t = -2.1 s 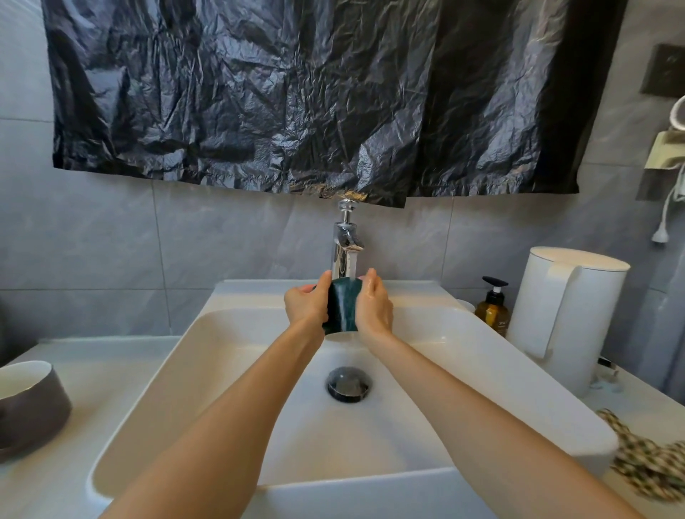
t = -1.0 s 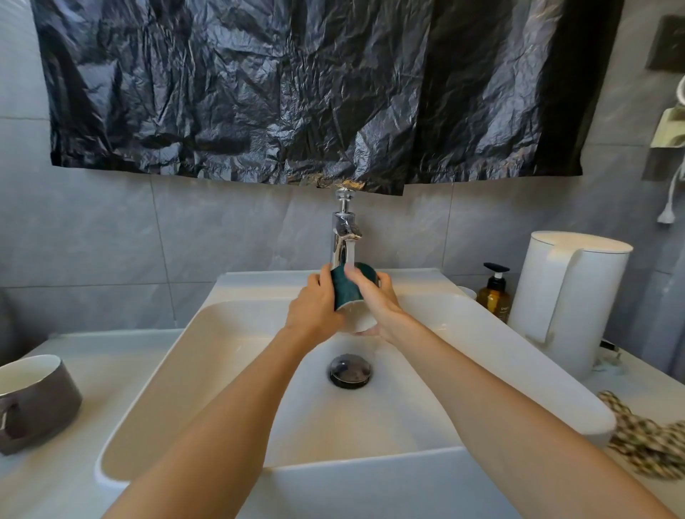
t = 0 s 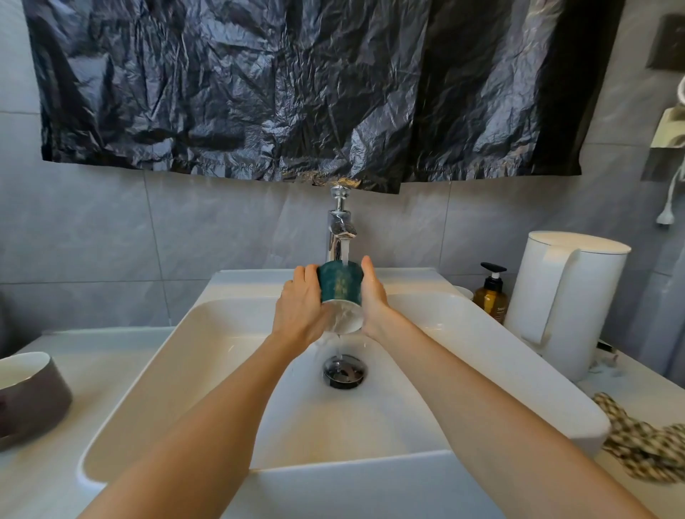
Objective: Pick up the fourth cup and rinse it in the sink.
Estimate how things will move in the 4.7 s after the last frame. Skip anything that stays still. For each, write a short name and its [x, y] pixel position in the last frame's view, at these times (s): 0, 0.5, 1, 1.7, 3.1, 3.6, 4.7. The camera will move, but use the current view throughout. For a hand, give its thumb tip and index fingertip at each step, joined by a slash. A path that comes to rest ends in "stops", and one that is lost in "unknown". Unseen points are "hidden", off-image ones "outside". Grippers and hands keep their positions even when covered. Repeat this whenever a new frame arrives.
dark green mug: [340, 293] [336, 293] [341, 290] [345, 282] [329, 279] [346, 291] [343, 285]
left hand: [327, 295]/[318, 273] [313, 297]/[318, 276] [327, 284]/[325, 268] [325, 289]/[330, 262] [312, 289]/[309, 282] [354, 271]/[350, 252] [319, 263]/[328, 291]
right hand: [354, 253]/[333, 277] [330, 256]/[333, 280] [359, 254]/[345, 278] [329, 261]/[353, 271] [362, 268]/[360, 286] [362, 271]/[360, 277] [372, 271]/[368, 278]

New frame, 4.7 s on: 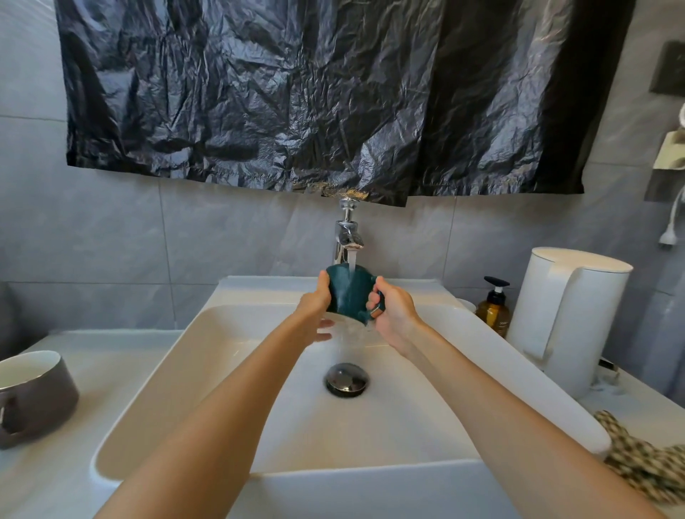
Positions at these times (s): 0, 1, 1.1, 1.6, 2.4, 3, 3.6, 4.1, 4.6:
dark green mug: [349, 294] [335, 317] [334, 315] [332, 311] [335, 309] [344, 315] [343, 312] [362, 313] [400, 294]
left hand: [326, 272]/[333, 300] [339, 291]/[339, 303] [337, 290]/[337, 302] [328, 289]/[329, 301] [331, 286]/[336, 295] [354, 282]/[345, 295] [343, 281]/[340, 294] [352, 285]/[362, 297] [383, 293]/[393, 316]
right hand: [377, 281]/[373, 289] [359, 285]/[349, 274] [357, 289]/[347, 272] [362, 293]/[347, 296] [361, 293]/[345, 294] [389, 276]/[379, 266] [359, 228]/[345, 205] [382, 300]/[374, 327] [429, 285]/[433, 289]

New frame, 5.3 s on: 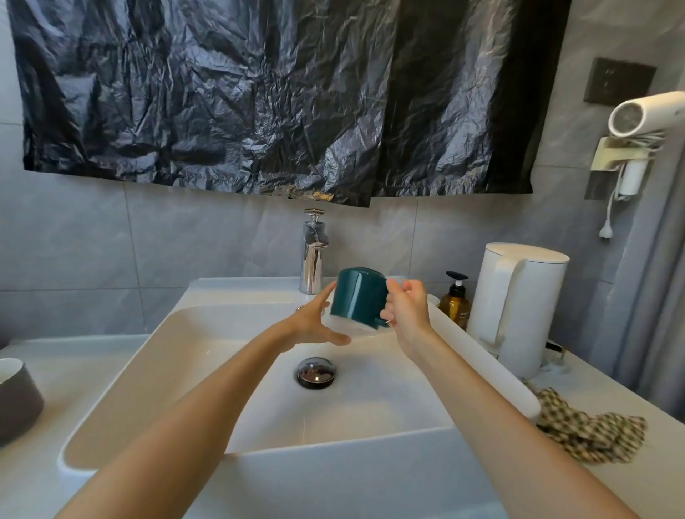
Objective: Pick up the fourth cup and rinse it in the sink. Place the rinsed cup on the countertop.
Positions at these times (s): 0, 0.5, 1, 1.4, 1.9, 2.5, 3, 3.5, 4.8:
dark green mug: [359, 300] [319, 310] [210, 279] [182, 308] outside outside [9, 430] [15, 442] [20, 439]
left hand: [350, 337]/[343, 284] [300, 307]/[299, 303] [167, 328]/[110, 232] [96, 382]/[59, 280] outside outside outside outside outside
right hand: [388, 283]/[390, 287] [355, 314]/[350, 314] [252, 237]/[262, 254] [214, 262]/[223, 279] [50, 344]/[29, 362] outside/[18, 383] [36, 401]/[40, 420] [48, 414]/[38, 438] outside

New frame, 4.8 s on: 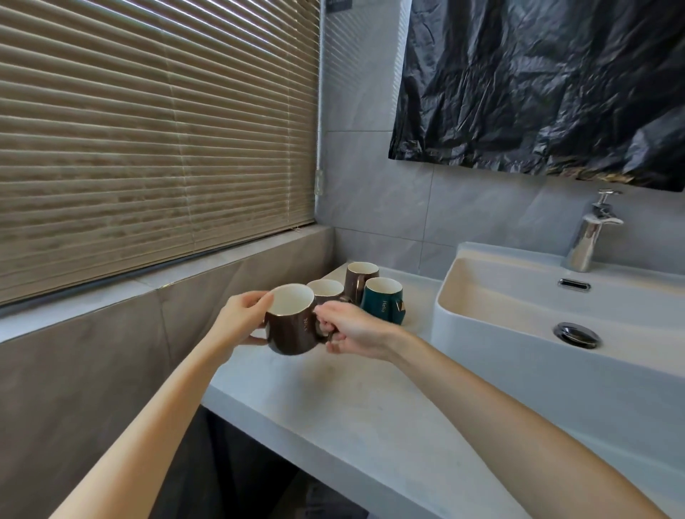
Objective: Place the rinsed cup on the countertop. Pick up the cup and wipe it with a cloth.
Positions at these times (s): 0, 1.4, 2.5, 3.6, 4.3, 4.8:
brown mug: [292, 319] outside outside [624, 267] [629, 273] [628, 266]
left hand: [271, 293]/[277, 292] [615, 278]/[613, 284] [668, 286]/[653, 288] [614, 252]/[607, 264] [610, 255]/[622, 274] [607, 248]/[619, 263]
right hand: [315, 309]/[324, 317] outside outside outside/[674, 244] outside [657, 271]/[643, 273]

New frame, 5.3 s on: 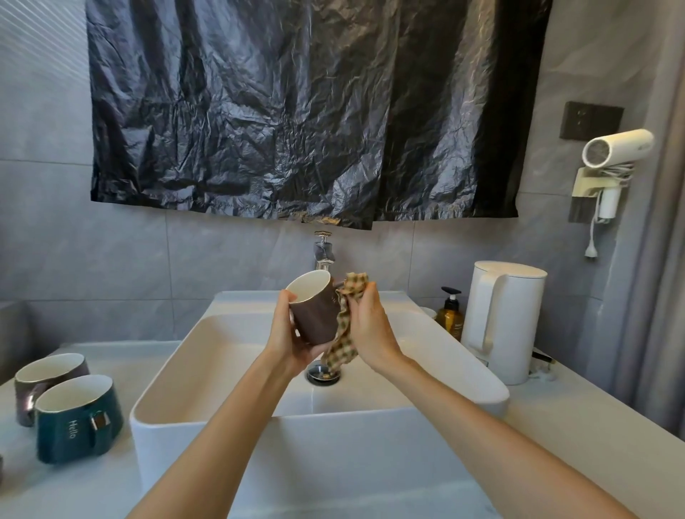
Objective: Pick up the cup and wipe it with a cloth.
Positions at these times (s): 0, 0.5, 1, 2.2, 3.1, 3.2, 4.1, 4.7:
checkered cloth: [345, 321] [347, 323] [351, 332] [369, 338] [347, 322] [341, 323] [345, 308] [334, 308]
left hand: [304, 293]/[325, 304] [302, 292]/[324, 299] [305, 294]/[326, 300] [350, 340]/[318, 286] [345, 341]/[315, 288] [337, 335]/[302, 285] [343, 342]/[312, 286] [343, 346]/[314, 289]
right hand: [350, 291]/[351, 291] [355, 285]/[354, 287] [360, 289]/[356, 296] [376, 300]/[368, 292] [349, 299]/[332, 269] [352, 317]/[327, 290] [345, 297]/[347, 275] [334, 300]/[332, 272]

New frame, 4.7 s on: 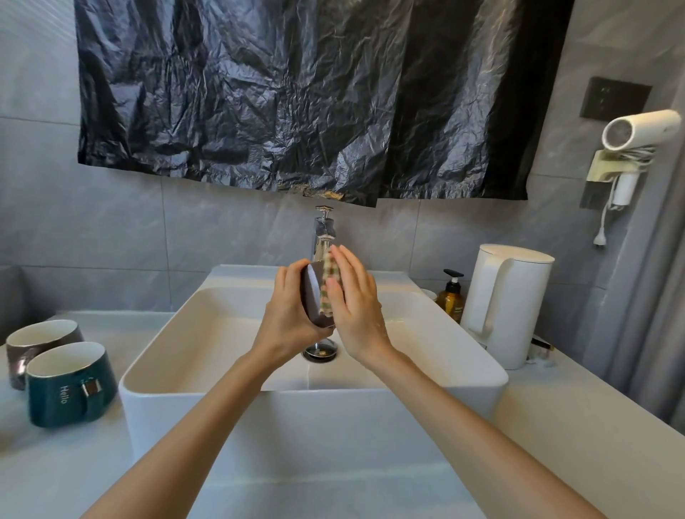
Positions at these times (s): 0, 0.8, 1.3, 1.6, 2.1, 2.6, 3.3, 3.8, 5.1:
brown mug: [317, 293] [320, 296] [328, 298] [337, 290] [325, 299] [317, 297] [318, 293] [329, 300] [326, 302]
checkered cloth: [331, 282] [326, 275] [335, 283] [376, 319] [340, 288] [344, 273] [335, 302] [367, 334] [331, 284]
left hand: [340, 323]/[312, 264] [338, 323]/[320, 264] [345, 330]/[324, 267] [360, 326]/[323, 261] [350, 333]/[323, 268] [339, 328]/[323, 265] [338, 323]/[307, 263] [358, 332]/[325, 268] [347, 333]/[325, 264]
right hand: [333, 276]/[331, 247] [330, 271]/[326, 242] [340, 263]/[328, 261] [345, 249]/[347, 270] [340, 290]/[338, 255] [325, 292]/[325, 255] [335, 286]/[338, 257] [332, 263]/[338, 281] [330, 276]/[328, 241]

